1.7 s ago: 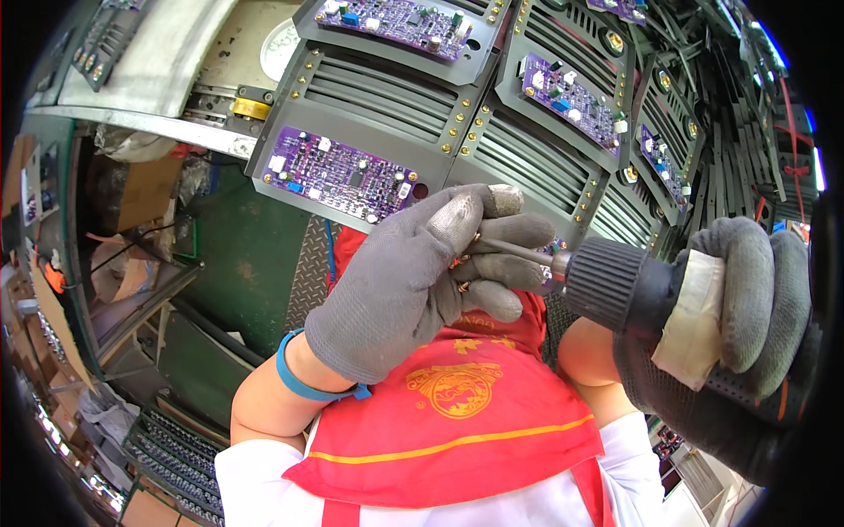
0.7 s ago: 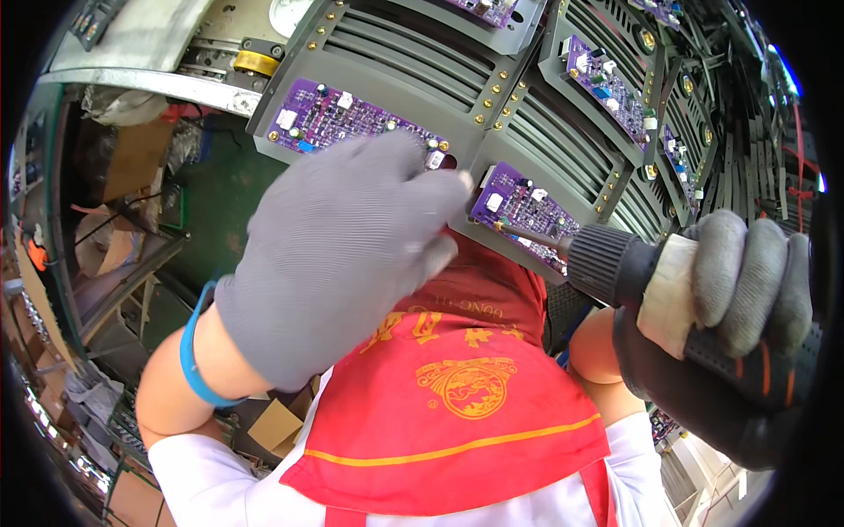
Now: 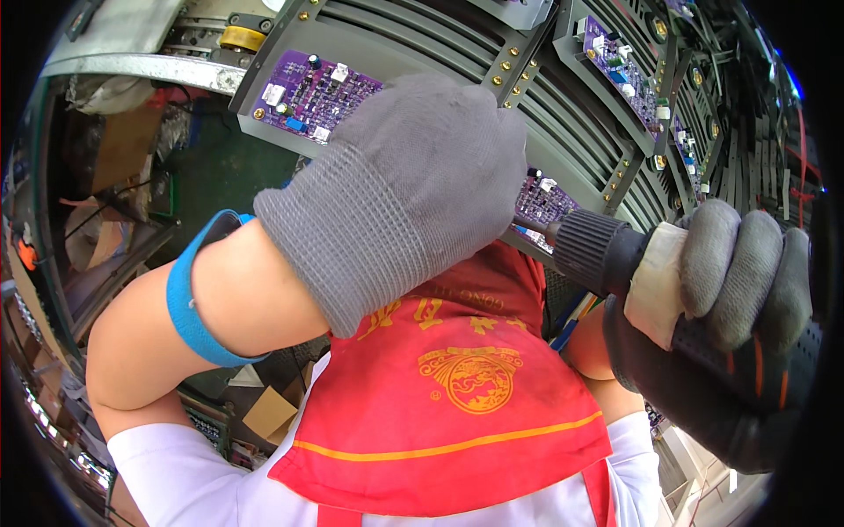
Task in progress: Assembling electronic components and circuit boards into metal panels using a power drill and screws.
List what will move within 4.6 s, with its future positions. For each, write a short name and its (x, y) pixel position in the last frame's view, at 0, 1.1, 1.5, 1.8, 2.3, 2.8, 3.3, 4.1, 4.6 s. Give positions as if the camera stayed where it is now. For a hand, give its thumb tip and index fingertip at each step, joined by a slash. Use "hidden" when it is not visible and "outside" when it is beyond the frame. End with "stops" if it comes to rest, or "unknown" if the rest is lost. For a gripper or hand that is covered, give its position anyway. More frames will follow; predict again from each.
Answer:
black and orange power drill: (659, 279) (739, 344) (757, 338) (747, 331) (715, 338) (697, 349) (679, 349) (682, 349) (697, 353)
left hand: (472, 186)/(483, 150) (617, 203)/(623, 191) (678, 226)/(662, 241) (677, 195)/(657, 217) (670, 205)/(657, 247) (648, 309)/(645, 265) (591, 292)/(624, 246) (584, 290)/(618, 247) (632, 275)/(649, 237)
right hand: (682, 272)/(714, 301) (761, 423)/(778, 363) unknown

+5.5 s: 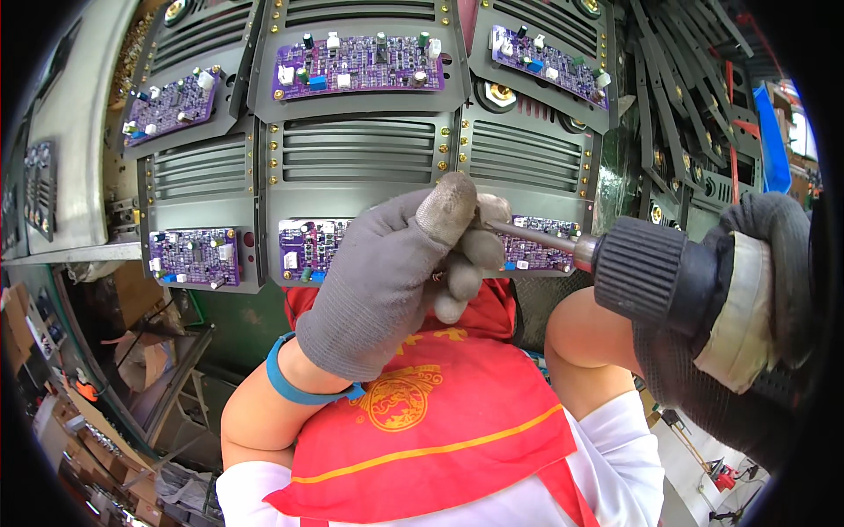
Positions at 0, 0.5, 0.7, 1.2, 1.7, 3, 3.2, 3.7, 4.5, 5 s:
black and orange power drill: (719, 300) (709, 311) (691, 331) (631, 345) (612, 346) (788, 179) (792, 138) (775, 107) (750, 97) (744, 77)
left hand: (450, 166)/(495, 213) (483, 190)/(510, 240) (487, 270)/(470, 206) (458, 268)/(474, 211) (458, 259)/(473, 199) (533, 77)/(557, 87) (559, 77)/(569, 90) (549, 50)/(556, 72) (574, 91)/(568, 28) (564, 121)/(582, 68)
right hand: (664, 464)/(688, 406) (696, 415)/(718, 346) (682, 421)/(708, 346) (659, 443)/(691, 365) (632, 506)/(715, 378) unknown

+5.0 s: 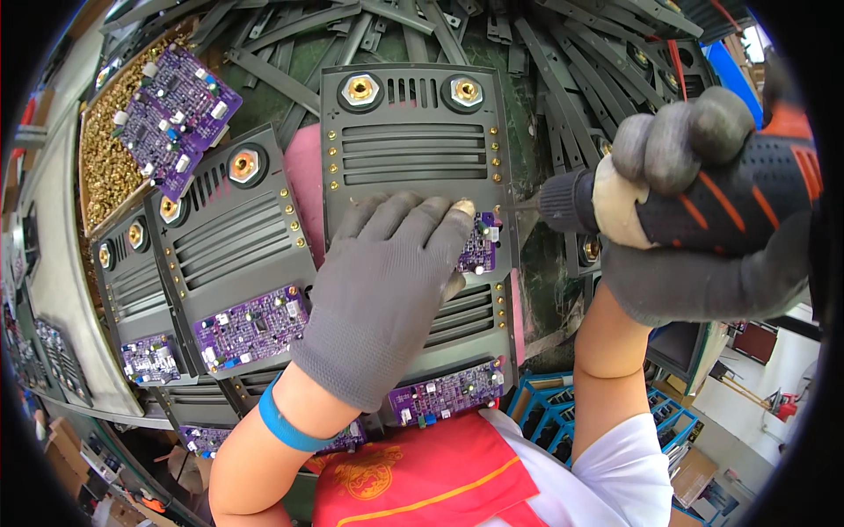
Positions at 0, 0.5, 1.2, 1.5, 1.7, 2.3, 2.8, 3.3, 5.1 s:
black and orange power drill: (686, 204) (659, 218) (721, 248) (690, 263) (729, 268) (768, 423) (694, 507) outside (508, 247)
left hand: (457, 279)/(464, 208) (458, 277)/(468, 204) (466, 411)/(434, 316) (99, 433)/(86, 405) (104, 300)/(104, 283) (117, 250)/(117, 239) (220, 397)/(290, 404) (305, 330)/(373, 347) (377, 265)/(379, 199)
right hand: (788, 200)/(724, 128) (707, 173)/(656, 155) (804, 268)/(754, 184) (780, 272)/(708, 189) (773, 274)/(705, 172) (766, 417)/(733, 248) unknown

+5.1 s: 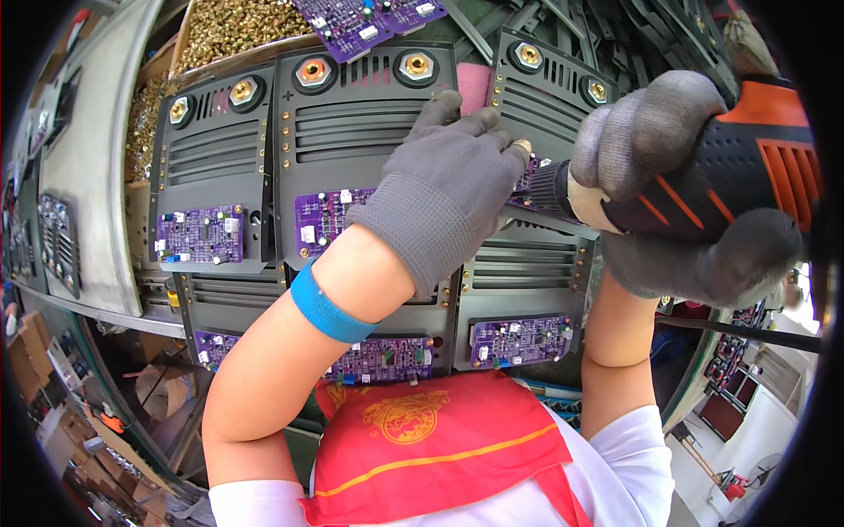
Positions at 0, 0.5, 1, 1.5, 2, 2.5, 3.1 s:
black and orange power drill: (692, 178) (772, 300) (807, 264) hidden hidden hidden hidden
double purple circuit board sheet: (367, 16) (367, 16) (367, 16) (367, 16) outside outside outside
left hand: (496, 202)/(518, 146) (490, 343)/(530, 185) (253, 343)/(248, 332) (261, 270)/(261, 251) (273, 279)/(275, 267) (197, 452)/(185, 435) (294, 478)/(272, 449)

